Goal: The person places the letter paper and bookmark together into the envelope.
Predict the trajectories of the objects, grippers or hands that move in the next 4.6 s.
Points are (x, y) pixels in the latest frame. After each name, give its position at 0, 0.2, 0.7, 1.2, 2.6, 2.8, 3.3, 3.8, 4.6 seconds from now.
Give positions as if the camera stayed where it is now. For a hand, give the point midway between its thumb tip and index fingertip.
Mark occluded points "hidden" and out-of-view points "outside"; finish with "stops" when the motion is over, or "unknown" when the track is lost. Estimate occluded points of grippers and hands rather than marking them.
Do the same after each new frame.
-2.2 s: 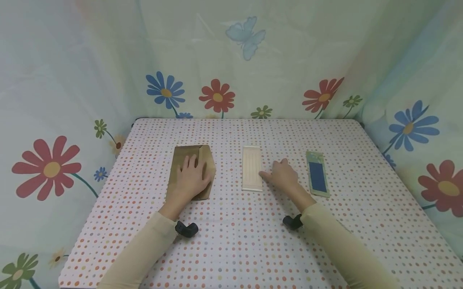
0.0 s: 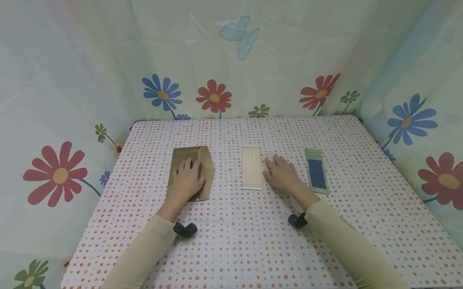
right hand: (276, 164) (272, 165) (264, 171) (270, 167) (271, 167) (273, 167) (276, 163) stops

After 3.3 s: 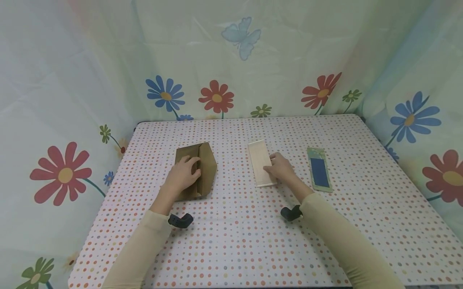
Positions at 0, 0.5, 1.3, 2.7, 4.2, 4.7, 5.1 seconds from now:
folded cream letter paper: (260, 163) (261, 163) (258, 163) (251, 162) (240, 163) (235, 163) (231, 163)
right hand: (279, 163) (279, 161) (276, 161) (269, 159) (257, 161) (252, 161) (248, 162)

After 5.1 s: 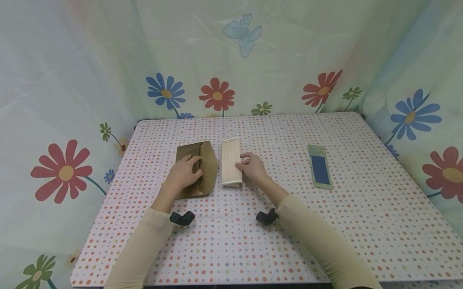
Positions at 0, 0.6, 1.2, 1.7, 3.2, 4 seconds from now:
folded cream letter paper: (231, 161) (225, 161) (220, 163) (217, 163) (213, 169) (210, 170)
right hand: (248, 160) (242, 160) (238, 161) (235, 162) (224, 176) (224, 183)

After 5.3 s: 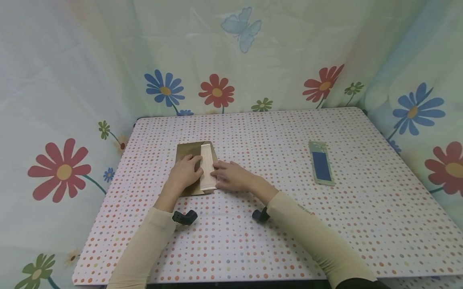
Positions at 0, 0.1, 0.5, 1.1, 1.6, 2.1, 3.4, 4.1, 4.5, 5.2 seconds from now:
right hand: (223, 180) (223, 180) (220, 180) (219, 182) (215, 180) (215, 181) (213, 181) (212, 179) (226, 176) (265, 169)

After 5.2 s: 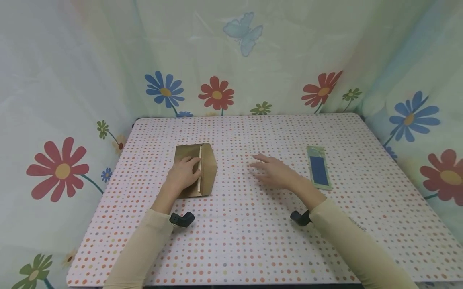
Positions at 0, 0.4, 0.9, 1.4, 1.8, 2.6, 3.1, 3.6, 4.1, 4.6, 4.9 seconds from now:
right hand: (263, 171) (291, 165) (322, 172) (324, 177) (327, 175) (328, 177) (328, 176) (327, 176) (328, 175) (332, 176) (333, 176)

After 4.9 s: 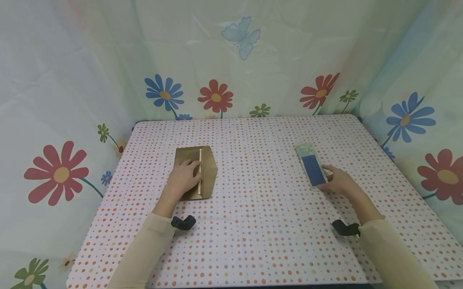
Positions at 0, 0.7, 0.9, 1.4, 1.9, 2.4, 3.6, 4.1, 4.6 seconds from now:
green and blue bookmark: (312, 166) (311, 167) (310, 167) (307, 167) (304, 167) (302, 167) (296, 165) (293, 165) (291, 166)
right hand: (332, 177) (332, 178) (331, 178) (328, 178) (324, 177) (323, 177) (316, 176) (313, 175) (311, 176)

